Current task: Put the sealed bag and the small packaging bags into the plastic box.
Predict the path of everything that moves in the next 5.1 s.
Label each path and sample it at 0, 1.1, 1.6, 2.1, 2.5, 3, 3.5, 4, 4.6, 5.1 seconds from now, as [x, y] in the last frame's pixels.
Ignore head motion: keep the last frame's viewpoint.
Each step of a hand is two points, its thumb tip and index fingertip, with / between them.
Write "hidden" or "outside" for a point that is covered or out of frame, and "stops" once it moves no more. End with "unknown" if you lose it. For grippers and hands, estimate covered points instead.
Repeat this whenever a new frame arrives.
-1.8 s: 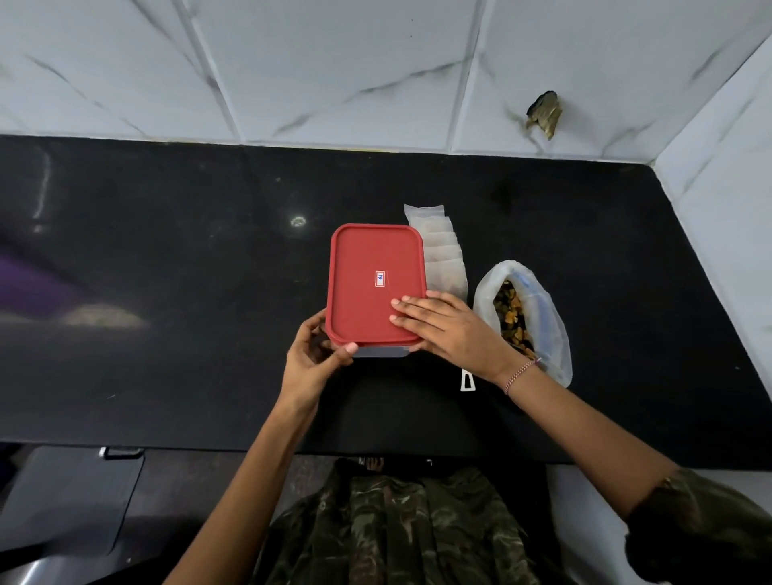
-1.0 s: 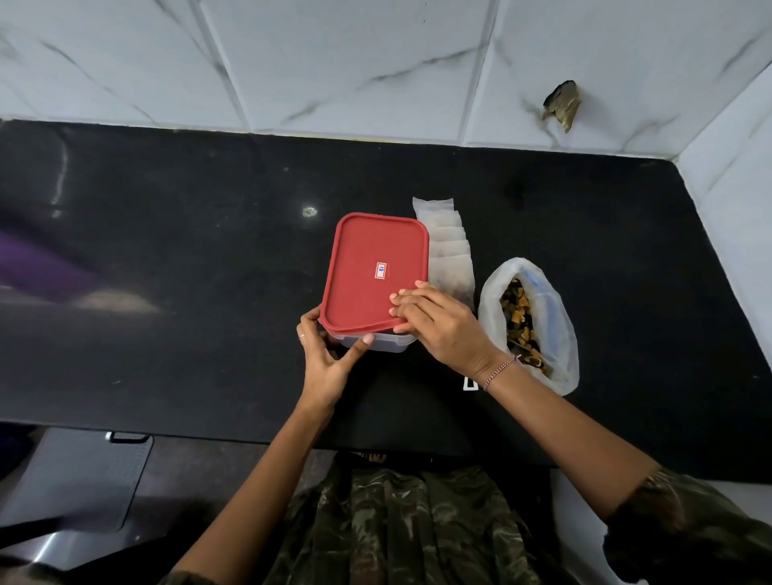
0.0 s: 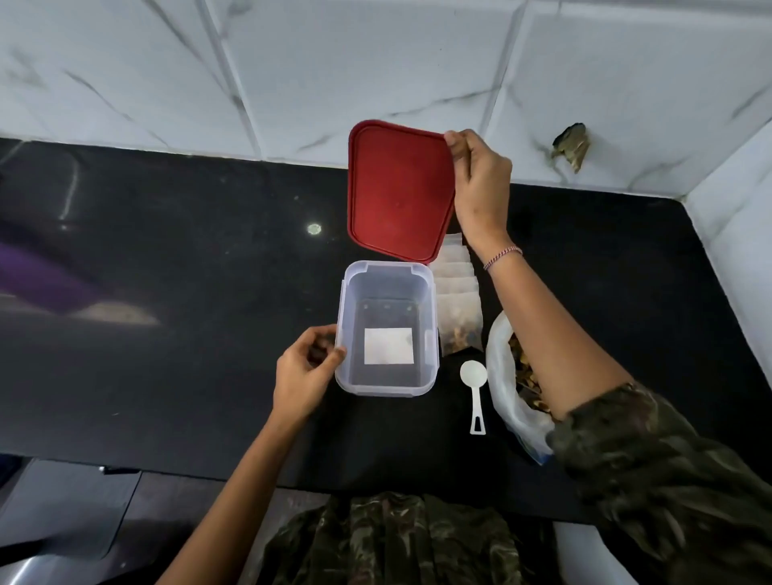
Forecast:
red plastic lid: [401, 191] [376, 228] [379, 242] stops
large blue-zip bag of nuts: [519, 386] [519, 386] [519, 386] [519, 386] [519, 386] [519, 386] [559, 387] [582, 386] [608, 375] [603, 355]
left hand: [344, 347]/[343, 331] [346, 234]/[338, 233] [350, 248]/[341, 246] [396, 196]/[378, 174] [456, 233]/[441, 211] [497, 311]/[489, 306] [502, 344]/[495, 345] [538, 334]/[518, 336] [538, 338]/[534, 321] [501, 304]/[498, 297]
right hand: [452, 133]/[448, 161] [402, 222]/[416, 212] [417, 231]/[412, 226] [416, 212]/[419, 192] [461, 240]/[463, 216] [553, 300]/[551, 279] [572, 367]/[564, 382] [585, 359]/[576, 360] [618, 355]/[620, 340] [622, 337]/[640, 338]

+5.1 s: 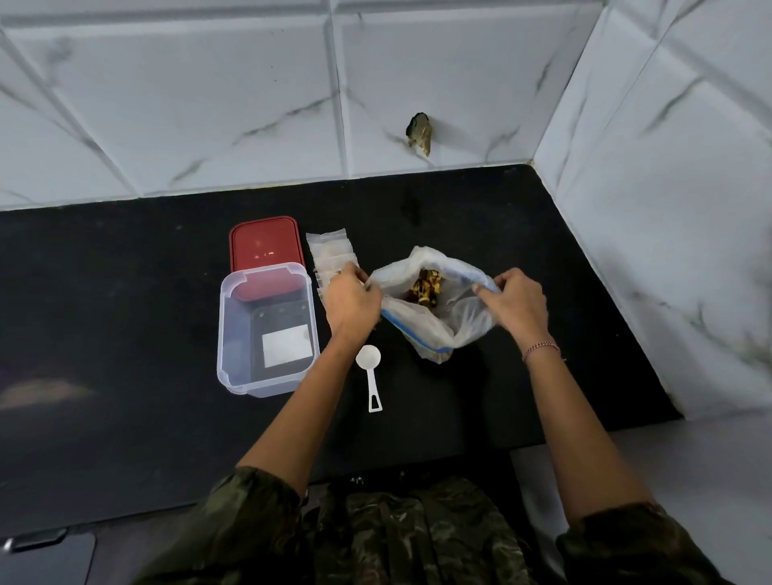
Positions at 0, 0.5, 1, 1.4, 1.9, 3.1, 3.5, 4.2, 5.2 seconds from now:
large blue-zip bag of nuts: [432, 302] [430, 308] [436, 304] [434, 310] [434, 307] [443, 280] [458, 265] [454, 270] [458, 254]
left hand: [368, 282]/[365, 276] [426, 350]/[421, 343] [443, 336]/[420, 321] [421, 328]/[403, 301] [400, 312]/[400, 292] [378, 280]/[375, 261] [375, 244]/[375, 238] [374, 238]/[380, 228] [362, 209]/[387, 200]
right hand: [472, 287]/[489, 284] [476, 321]/[462, 300] [454, 328]/[458, 310] [477, 286]/[463, 295] [452, 281]/[440, 268] [506, 266]/[496, 253] [542, 237]/[527, 223] [546, 245]/[526, 235] [561, 217]/[561, 189]

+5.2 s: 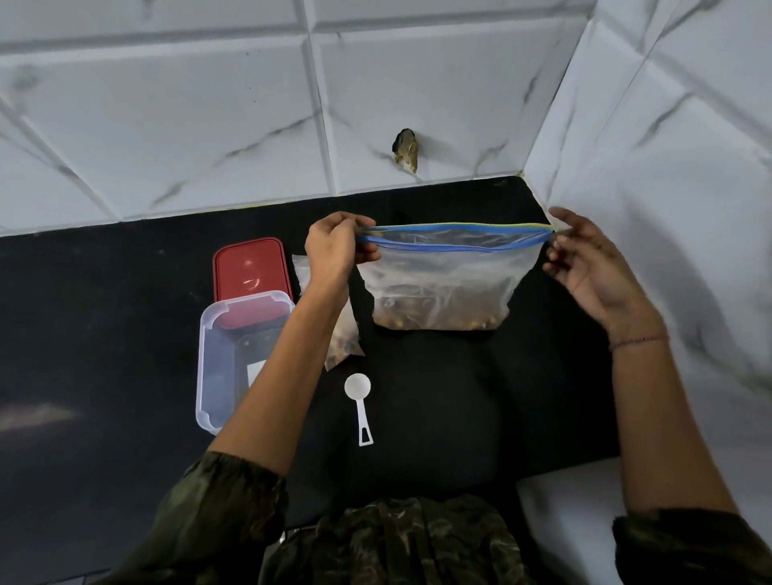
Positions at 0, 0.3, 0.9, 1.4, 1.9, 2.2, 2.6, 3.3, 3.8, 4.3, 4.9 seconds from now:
large blue-zip bag of nuts: [446, 280] [447, 281] [447, 277] [449, 277] [438, 285] [448, 283] [451, 294] [444, 329] [443, 344] [445, 360] [441, 361]
left hand: [345, 236]/[370, 228] [350, 241]/[374, 229] [367, 213]/[364, 204] [384, 254]/[386, 264] [373, 249]/[380, 261] [373, 248]/[385, 254] [380, 250]/[372, 249] [411, 281]/[376, 244] [426, 315]/[407, 324] [433, 335]/[412, 320] [434, 336]/[422, 340]
right hand: [552, 241]/[551, 212] [494, 308]/[517, 279] [522, 244]/[512, 241] [541, 227]/[534, 209] [497, 327]/[503, 296] [527, 273]/[527, 258] [528, 269]/[554, 241] [469, 313]/[466, 306] [466, 316]/[469, 303] [454, 362]/[452, 350] [443, 345]/[449, 338]

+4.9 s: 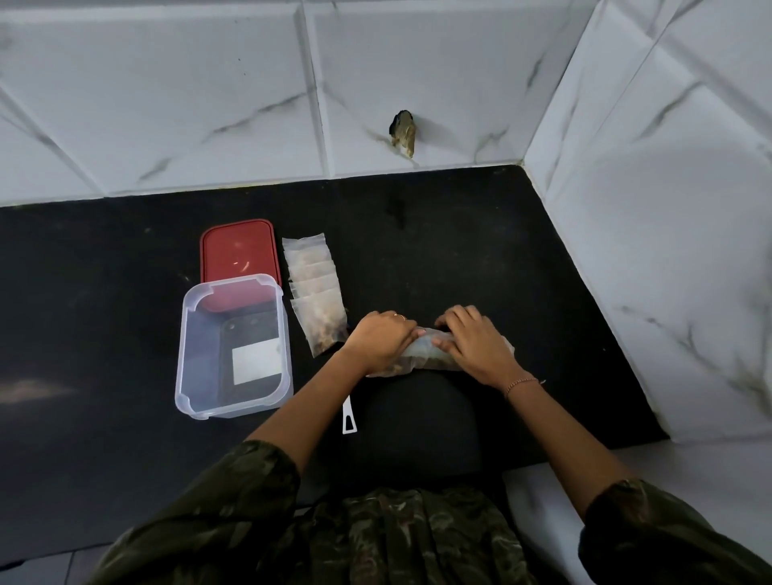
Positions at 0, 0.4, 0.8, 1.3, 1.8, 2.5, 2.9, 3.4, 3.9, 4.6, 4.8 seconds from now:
large blue-zip bag of nuts: [429, 351] [435, 361] [429, 303] [282, 301] [193, 312] [202, 336] [201, 345] [215, 360] [216, 362] [229, 359] [227, 356]
left hand: [423, 325]/[412, 329] [424, 348]/[419, 329] [390, 263]/[351, 245] [285, 252]/[281, 264] [209, 270]/[204, 270] [226, 313]/[224, 297] [206, 304]/[221, 303] [218, 319]/[234, 323] [232, 347]/[228, 311] [239, 364]/[233, 315] [247, 366]/[233, 316]
right hand: [432, 335]/[439, 328] [433, 357]/[437, 346] [429, 305]/[437, 301] [283, 287]/[291, 293] [208, 331]/[224, 301] [207, 336]/[210, 256] [207, 333]/[226, 283] [233, 312]/[244, 316] [234, 335]/[235, 292] [242, 356]/[247, 335] [233, 344]/[243, 332]

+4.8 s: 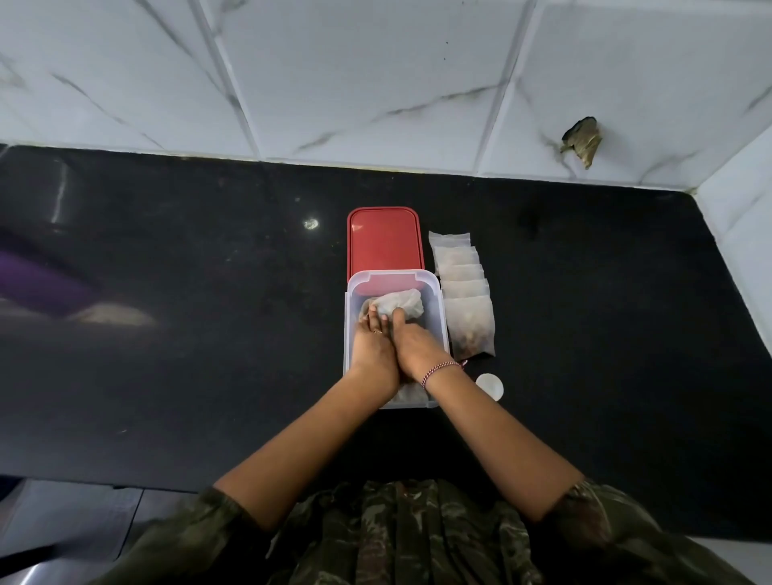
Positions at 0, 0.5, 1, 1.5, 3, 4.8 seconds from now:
large blue-zip bag of nuts: [393, 347] [400, 368] stops
pair of small nut pouches: [469, 324] [469, 324] [469, 324] [471, 327] [439, 269] [387, 306]
left hand: [397, 358]/[390, 305] [401, 324]/[400, 315] [460, 279]/[461, 263] [471, 298]/[462, 282] [428, 260]/[418, 254] unknown
right hand: [387, 334]/[393, 322] [420, 316]/[417, 324] [484, 284]/[485, 271] [471, 309]/[493, 289] [451, 256]/[451, 244] [398, 318]/[396, 309]

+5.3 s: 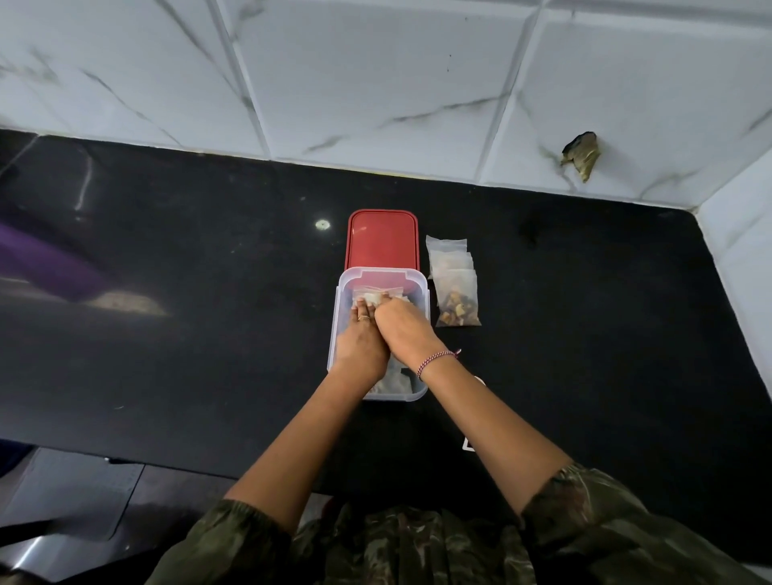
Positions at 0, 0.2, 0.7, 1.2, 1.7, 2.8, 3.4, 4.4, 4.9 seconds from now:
pair of small nut pouches: [456, 296] [456, 296] [460, 294] [464, 293] [467, 291] [379, 308] [380, 318] [401, 290] [401, 290]
small nut pouch: [446, 245] [446, 245] [446, 245] [446, 245] [446, 245] [446, 245] [446, 245] [446, 245] [456, 271]
right hand: [390, 314]/[385, 312] [387, 313]/[384, 313] [437, 266]/[427, 251] [468, 282]/[474, 268] [469, 282]/[474, 271] [397, 287]/[390, 276] [401, 280]/[393, 266] [399, 296]/[392, 288] [471, 266]/[473, 254]

